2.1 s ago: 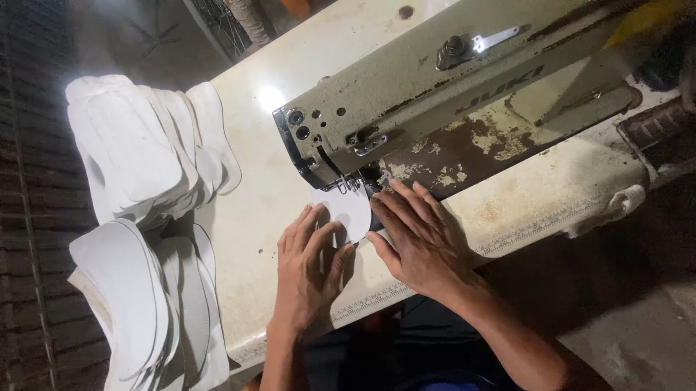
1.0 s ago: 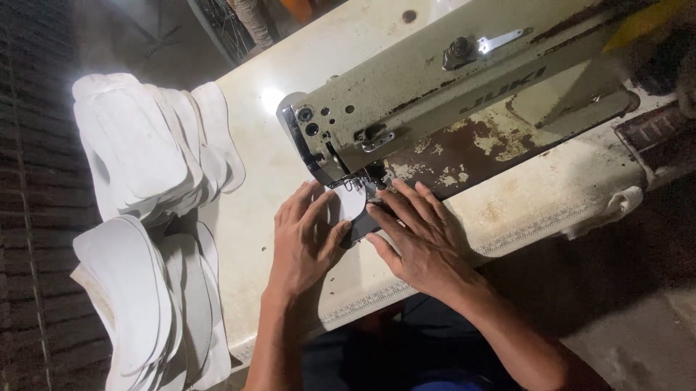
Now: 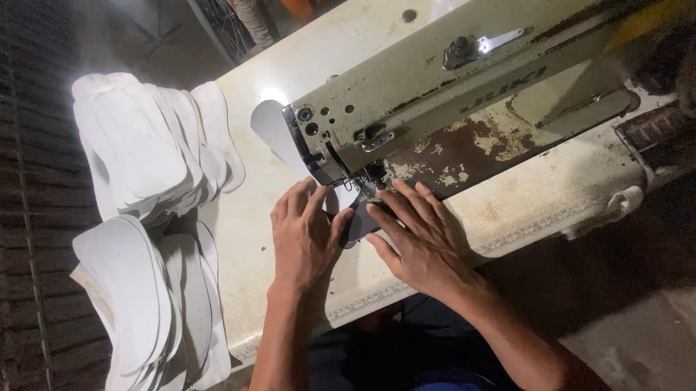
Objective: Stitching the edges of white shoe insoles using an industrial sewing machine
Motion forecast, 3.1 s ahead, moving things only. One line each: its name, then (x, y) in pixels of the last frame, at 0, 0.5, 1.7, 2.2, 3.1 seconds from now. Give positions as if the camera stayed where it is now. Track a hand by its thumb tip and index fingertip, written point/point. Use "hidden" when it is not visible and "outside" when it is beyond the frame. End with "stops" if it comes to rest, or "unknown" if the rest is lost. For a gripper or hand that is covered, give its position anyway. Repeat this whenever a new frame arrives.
white shoe insole: (301, 166) (289, 167) (303, 245) (347, 299) (374, 256)
left hand: (351, 212)/(328, 188) (349, 216)/(321, 190) (336, 256)/(322, 229) (342, 308)/(329, 273) (308, 351)/(291, 337)
right hand: (367, 235)/(370, 211) (369, 234)/(370, 210) (363, 268)/(355, 230) (358, 316)/(341, 291) (393, 284)/(366, 253)

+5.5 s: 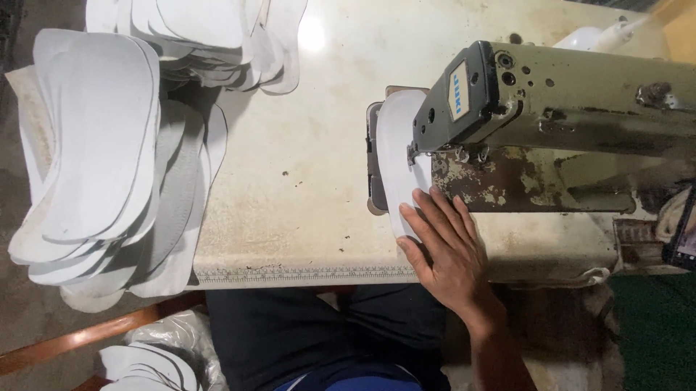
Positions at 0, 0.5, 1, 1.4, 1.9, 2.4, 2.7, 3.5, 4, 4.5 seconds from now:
white shoe insole: (405, 174) (401, 157) (407, 143) (416, 133) (426, 119) (430, 101) (430, 101) (430, 101) (430, 101) (444, 46)
white shoe insole: hidden hidden (161, 293) (368, 288) (394, 275) (410, 270) (411, 260) (420, 246) (418, 238) (420, 222)
right hand: (399, 244)/(400, 210) (406, 233)/(406, 201) (428, 226)/(425, 205) (425, 231)/(424, 206) (430, 235)/(429, 202) (427, 246)/(422, 206) (438, 247)/(426, 204) (448, 239)/(436, 208) (435, 239)/(434, 202) (420, 245)/(431, 200)

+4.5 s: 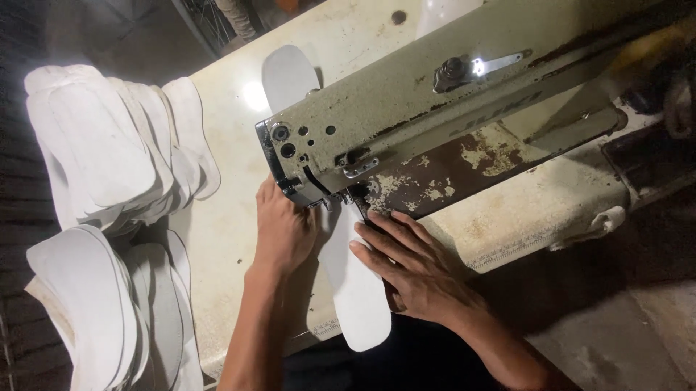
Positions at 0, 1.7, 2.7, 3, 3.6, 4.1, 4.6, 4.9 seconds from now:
white shoe insole: (294, 98) (70, 342) stops
white shoe insole: (352, 266) (324, 230) (329, 207) (329, 205) (309, 200) (296, 181) (291, 172) (280, 175)
left hand: (320, 199)/(319, 178) outside (311, 209)/(299, 183) (312, 220)/(309, 203) (313, 220)/(302, 186) (314, 210)/(307, 174) (319, 215)/(311, 173) (319, 215)/(300, 175)
right hand: (366, 285)/(350, 243) (354, 304)/(343, 250) (357, 278)/(351, 249) (357, 275)/(353, 242) (350, 279)/(345, 231) (346, 272)/(341, 226) (344, 273)/(335, 229) (344, 274)/(336, 229)

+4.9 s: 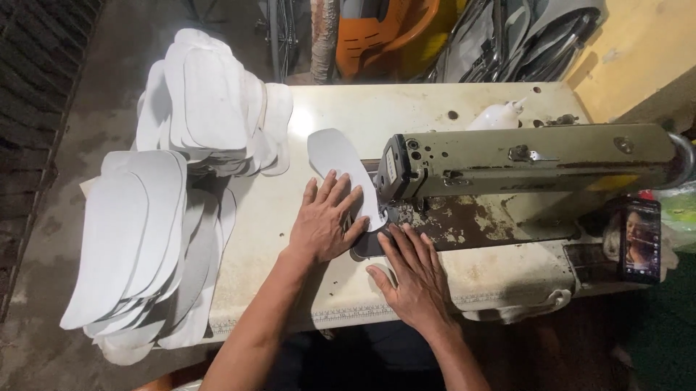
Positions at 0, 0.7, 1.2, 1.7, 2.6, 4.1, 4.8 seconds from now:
white shoe insole: (348, 180) (327, 213) (349, 249) (371, 251) (369, 225) (368, 195) (366, 180)
left hand: (367, 220)/(361, 187) (363, 245)/(349, 215) (374, 288)/(362, 254) (393, 319)/(382, 286) (383, 288)/(369, 247) (380, 252)/(369, 216) (378, 235)/(372, 202)
right hand: (373, 273)/(381, 234) (374, 273)/(383, 236) (380, 268)/(385, 239) (389, 261)/(386, 243) (390, 261)/(386, 241) (382, 261)/(384, 241) (378, 264)/(384, 240)

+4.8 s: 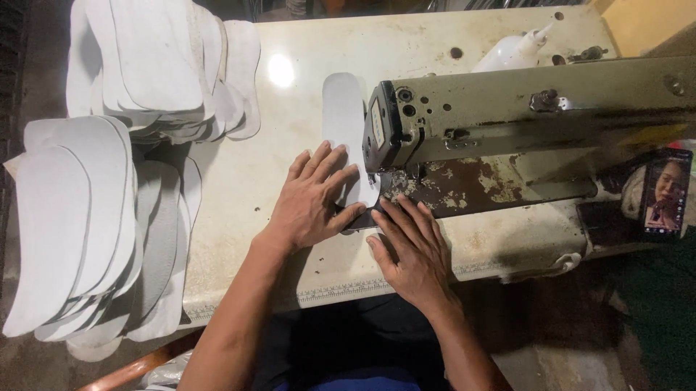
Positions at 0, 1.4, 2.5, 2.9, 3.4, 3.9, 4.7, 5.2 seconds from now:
white shoe insole: (350, 141) (305, 186) (357, 223) (359, 212) (354, 197) (356, 185) (352, 167) (348, 155)
left hand: (366, 206)/(358, 167) (360, 223)/(337, 192) (383, 272)/(369, 238) (368, 253)/(359, 218) (367, 237)/(355, 200) (364, 223)/(356, 182) (363, 206)/(349, 166) (362, 203)/(354, 164)

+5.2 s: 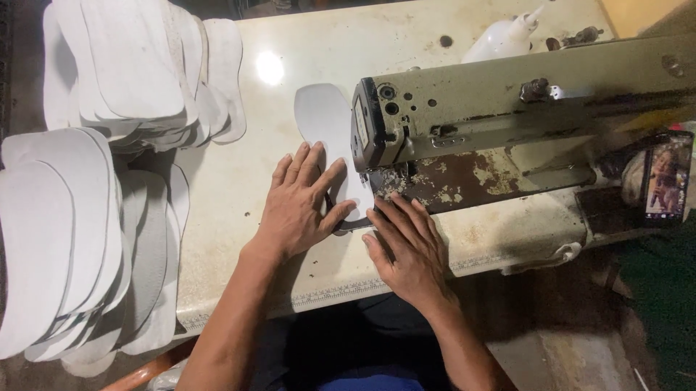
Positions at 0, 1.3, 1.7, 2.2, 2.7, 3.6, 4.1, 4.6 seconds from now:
white shoe insole: (336, 154) (307, 135) (294, 150) (286, 171) (316, 221) (379, 257) (384, 250) (370, 236)
left hand: (353, 203)/(343, 162) (345, 185)/(332, 152) (339, 191)/(324, 160) (336, 198)/(315, 168) (336, 249)/(314, 211) (361, 266)/(365, 224) (360, 261)/(368, 224) (309, 332)/(315, 302)
right hand: (363, 236)/(366, 212) (364, 237)/(368, 213) (365, 236)/(369, 213) (366, 235)/(370, 212) (359, 260)/(362, 224) (424, 273)/(390, 267) (397, 286)/(393, 253) (393, 286)/(380, 254)

